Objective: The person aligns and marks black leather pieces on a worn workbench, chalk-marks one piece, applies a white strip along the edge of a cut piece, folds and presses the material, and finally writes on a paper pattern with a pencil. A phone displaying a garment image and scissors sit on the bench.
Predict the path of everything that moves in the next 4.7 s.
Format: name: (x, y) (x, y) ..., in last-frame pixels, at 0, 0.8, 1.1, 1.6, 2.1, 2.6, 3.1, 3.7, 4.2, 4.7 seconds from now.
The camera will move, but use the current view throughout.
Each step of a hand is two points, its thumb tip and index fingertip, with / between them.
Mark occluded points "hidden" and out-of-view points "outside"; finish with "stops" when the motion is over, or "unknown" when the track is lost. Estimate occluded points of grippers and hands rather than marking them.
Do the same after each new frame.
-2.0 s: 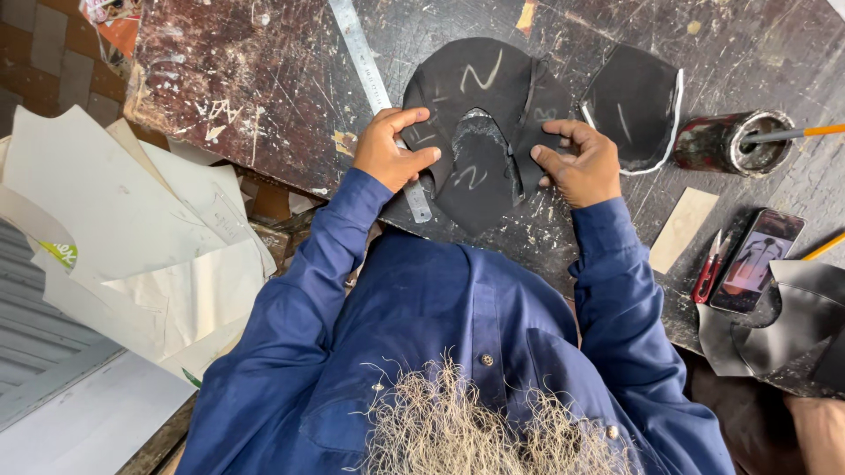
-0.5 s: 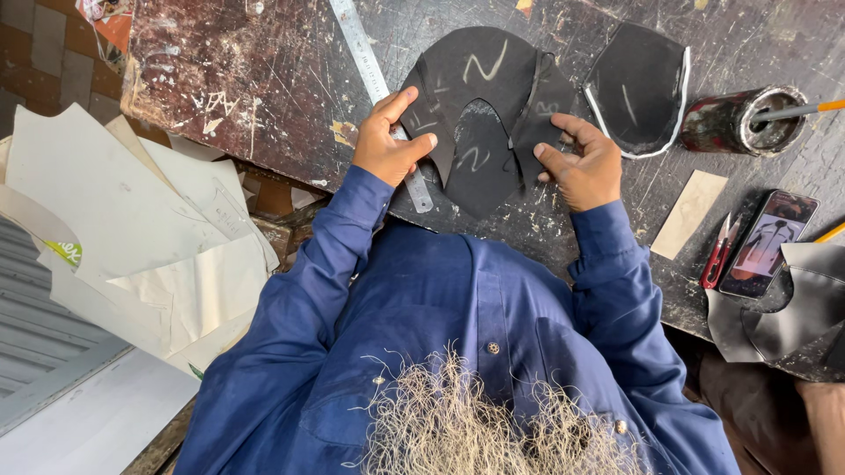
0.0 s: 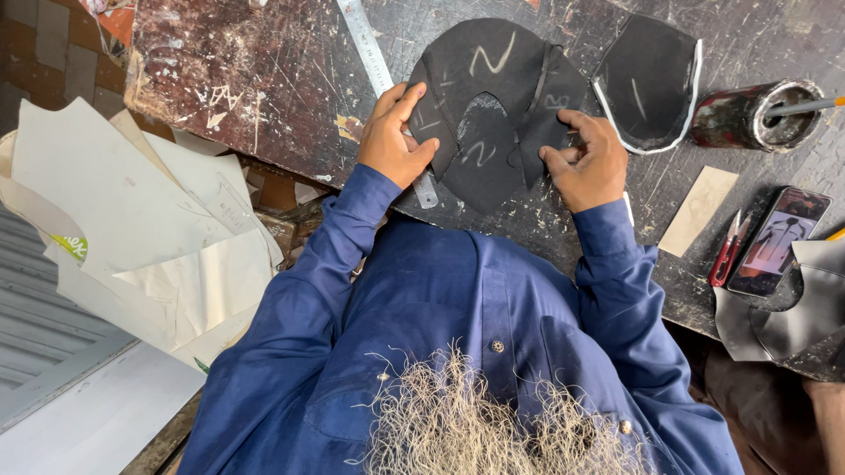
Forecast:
black leather panel marked 2: (486, 84) (490, 87) (499, 93) (498, 99) (492, 99) (492, 100) (508, 108) (501, 109) (495, 93) (478, 110)
left hand: (433, 143)/(422, 83) (467, 134)/(458, 66) (493, 153)/(501, 83) (508, 167)/(533, 103) (508, 157)/(538, 109) (512, 157)/(540, 107) (514, 127)/(541, 72) (523, 87)/(545, 27) (435, 180)/(447, 149) (348, 84)/(338, 46)
right hand: (544, 152)/(562, 115) (565, 133)/(566, 98) (549, 180)/(551, 155) (524, 197)/(534, 173) (537, 168)/(542, 163) (530, 186)/(528, 174) (531, 195)/(554, 141) (540, 177)/(537, 149) (475, 204)/(477, 185) (545, 142)/(540, 130)

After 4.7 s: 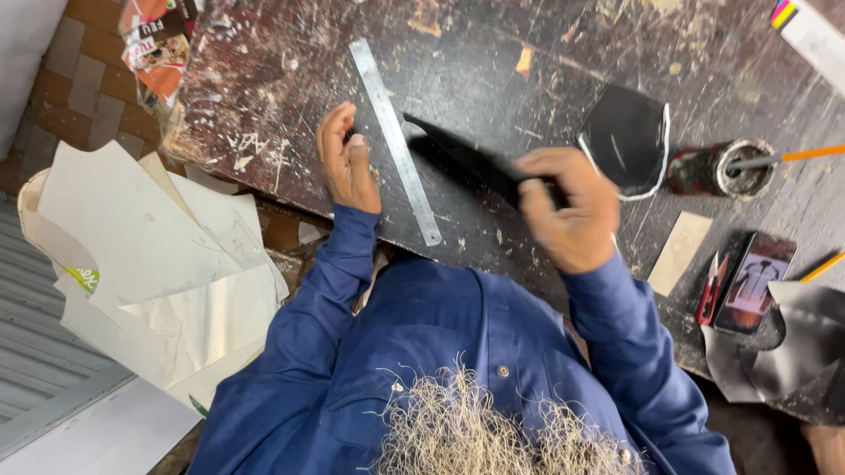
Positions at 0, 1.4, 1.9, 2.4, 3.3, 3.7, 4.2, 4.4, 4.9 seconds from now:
black leather panel marked 2: (478, 161) (500, 152) (488, 149) (487, 163) (505, 172) (502, 172) (494, 152) (495, 155) (488, 157)
left hand: (365, 137)/(358, 107) (419, 145)/(425, 126) (522, 190)/(532, 133) (489, 106)/(451, 46) (466, 137)/(443, 116) (470, 134)/(448, 101) (451, 196)/(437, 185) (459, 202)/(446, 191) (447, 204)/(432, 212)
right hand: (536, 189)/(531, 179) (463, 222)/(462, 170) (513, 197)/(544, 151) (512, 195)/(545, 149) (597, 250)/(594, 236) (578, 228)/(587, 211) (586, 224)/(587, 183) (596, 198)/(598, 139) (630, 198)/(648, 148)

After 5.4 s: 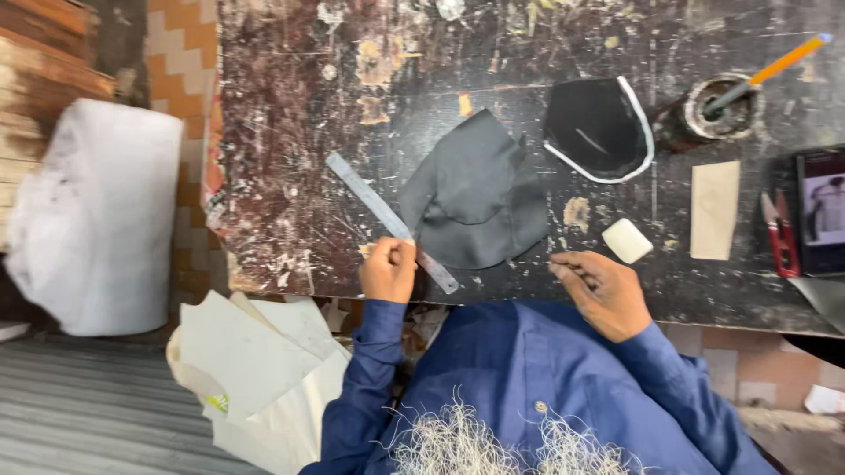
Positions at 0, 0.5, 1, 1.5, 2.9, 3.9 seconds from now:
black leather panel marked 2: (475, 191) (477, 189) (490, 185) (480, 154) (473, 188) (467, 190)
left hand: (408, 240)/(404, 249) (405, 195)/(396, 189) (470, 162)/(442, 126) (465, 226)/(478, 212) (496, 201)/(496, 148) (523, 210)/(522, 156)
right hand: (561, 273)/(554, 262) (560, 235)/(560, 222) (516, 197)/(541, 186) (559, 156)/(560, 139) (537, 210)/(545, 209) (537, 196)/(522, 182)

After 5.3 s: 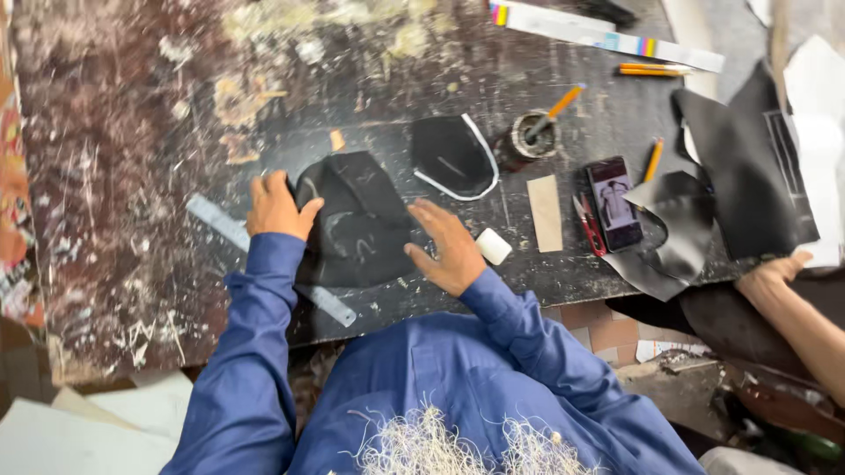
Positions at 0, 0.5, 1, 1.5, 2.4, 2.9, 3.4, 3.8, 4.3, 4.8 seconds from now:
black leather panel marked 2: (354, 218) (309, 76) stops
small black leather piece marked 1: (454, 156) (454, 156) (454, 156) (400, 204) (403, 276) (431, 290) (427, 306) (431, 302) (431, 298) (434, 293)
U-shaped black leather piece: (676, 237) (676, 237) (672, 235) (600, 239) (396, 199) stops
white tape backing strip: (485, 191) (485, 191) (485, 191) (418, 232) (386, 260) (414, 255) (411, 261) (409, 265) (407, 271) (404, 263)
left hand: (319, 201)/(283, 177) (272, 92)/(252, 82) (441, 153)/(398, 129) (380, 191)/(366, 182) (392, 275)/(366, 256) (403, 259)/(401, 257) (399, 277)/(392, 281) (402, 274)/(397, 280) (407, 277)/(406, 265) (394, 259)/(399, 257)
right hand: (408, 250)/(410, 205) (528, 245)/(532, 222) (666, 273)/(703, 279) (624, 221)/(641, 191) (402, 260)/(400, 253) (419, 256)/(418, 257) (418, 274)/(414, 268) (419, 275)/(415, 269) (422, 271)/(418, 268) (431, 264)/(426, 262)

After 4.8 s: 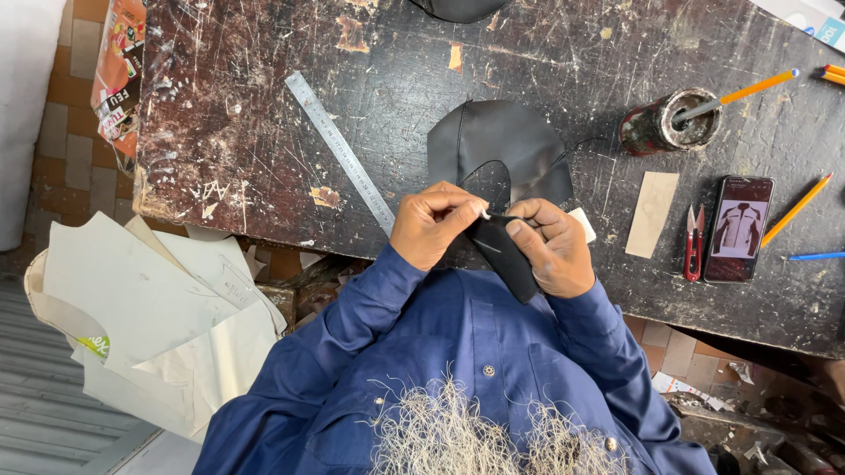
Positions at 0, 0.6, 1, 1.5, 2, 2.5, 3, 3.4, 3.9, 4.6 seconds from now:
small black leather piece marked 1: (504, 256) (495, 245) (492, 246) (498, 256) (499, 264) stops
white tape backing strip: (485, 214) (493, 226) hidden hidden hidden (496, 247) (492, 247) (494, 249) (490, 249) (492, 241)
left hand: (478, 207)/(483, 206) (493, 227)/(490, 218) (495, 229)/(491, 220) (501, 237)/(497, 230) (494, 239)/(490, 233) (491, 241)/(488, 236) (489, 242)/(485, 236) (489, 243)/(487, 237) (487, 242)/(484, 238) (489, 246)/(479, 232)
right hand: (513, 225)/(508, 221) (504, 235)/(501, 224) (502, 236)/(502, 226) (513, 238)/(505, 237) (501, 244)/(498, 239) (503, 253)/(495, 244) (501, 252)/(497, 245) (510, 251)/(495, 246) (498, 252)/(491, 250) (503, 247)/(496, 243)

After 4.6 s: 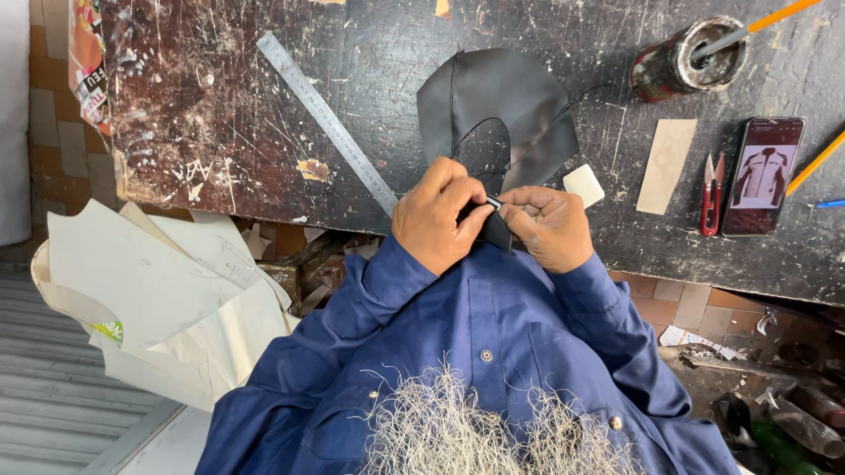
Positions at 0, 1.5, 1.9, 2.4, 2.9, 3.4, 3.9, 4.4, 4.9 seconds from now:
small black leather piece marked 1: (494, 228) (563, 137) (524, 82) (421, 148) (421, 60) (460, 87) stops
U-shaped black leather piece: (496, 98) (496, 98) (496, 98) (487, 78) (548, 72) (590, 70) (463, 215) (468, 222) (453, 209)
white tape backing strip: (492, 203) (441, 195) (340, 230) hidden hidden hidden hidden hidden hidden
left hand: (488, 209)/(477, 195) (374, 250)/(366, 252) (303, 276)/(294, 275) (408, 136)/(400, 95) (408, 62)/(388, 39) (459, 135)/(497, 184) (413, 173)/(421, 175) (427, 203)/(420, 188) (399, 175)/(404, 153)
right hand: (504, 209)/(497, 206) (613, 127)/(611, 119) (573, 69)/(577, 65) (498, 105)/(486, 94) (567, 103)/(597, 82) (592, 138)/(587, 116) (523, 196)/(546, 186) (529, 209)/(545, 196) (513, 161)/(524, 139)

